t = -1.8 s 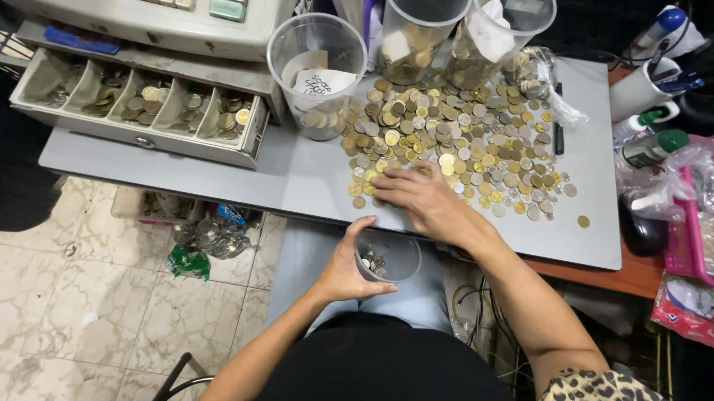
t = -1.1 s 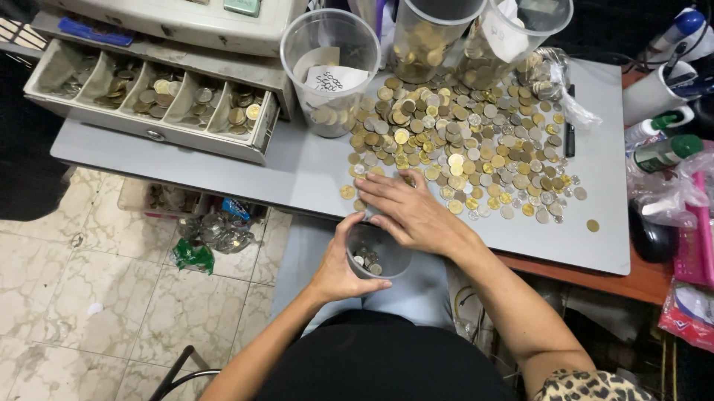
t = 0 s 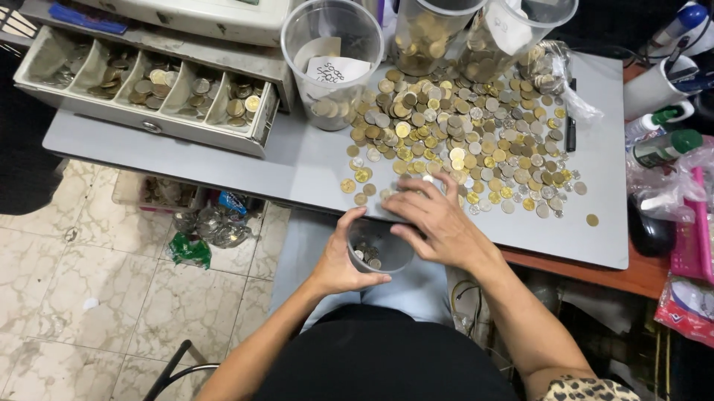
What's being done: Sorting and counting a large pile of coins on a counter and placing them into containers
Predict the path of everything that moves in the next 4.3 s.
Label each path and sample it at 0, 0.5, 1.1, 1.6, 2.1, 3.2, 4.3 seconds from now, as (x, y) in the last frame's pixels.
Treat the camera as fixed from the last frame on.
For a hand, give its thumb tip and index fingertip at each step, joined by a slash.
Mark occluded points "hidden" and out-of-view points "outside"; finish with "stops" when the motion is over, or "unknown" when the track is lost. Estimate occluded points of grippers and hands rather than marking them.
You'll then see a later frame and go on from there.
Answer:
small clear plastic cup with silver coins: (379, 246) (380, 247) (379, 247) (380, 248) (397, 254) stops
left hand: (387, 280)/(364, 206) (386, 281)/(363, 209) (386, 282)/(363, 207) (386, 282)/(363, 208) (399, 291)/(381, 212) (400, 291)/(385, 216) (398, 289)/(383, 220)
right hand: (390, 230)/(382, 206) (387, 120)/(366, 114) (385, 125)/(385, 114) (388, 136)/(386, 134) (421, 188)/(410, 182) (454, 154)/(446, 142) (472, 109)/(478, 99)

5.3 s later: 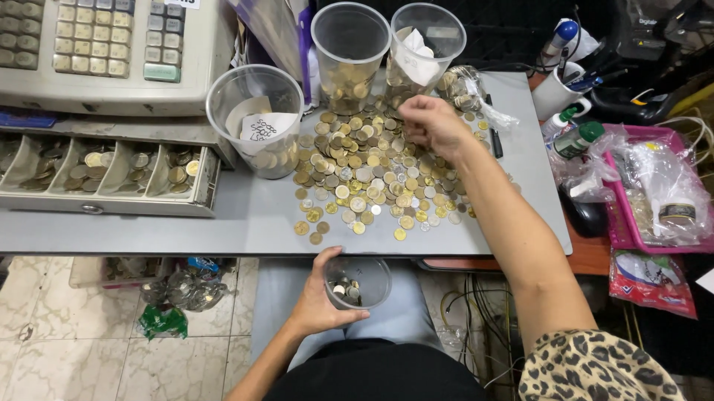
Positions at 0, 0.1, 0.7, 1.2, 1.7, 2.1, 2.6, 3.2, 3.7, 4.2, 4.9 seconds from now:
right hand: (398, 111)/(405, 116) (383, 134)/(389, 128) (385, 169)/(386, 174) (350, 285)/(341, 280) (385, 145)/(390, 135) (405, 131)/(406, 126) (404, 157)/(409, 148) (381, 237)/(377, 222) (377, 222)/(377, 215) (383, 139)/(383, 129) (400, 127)/(391, 123)

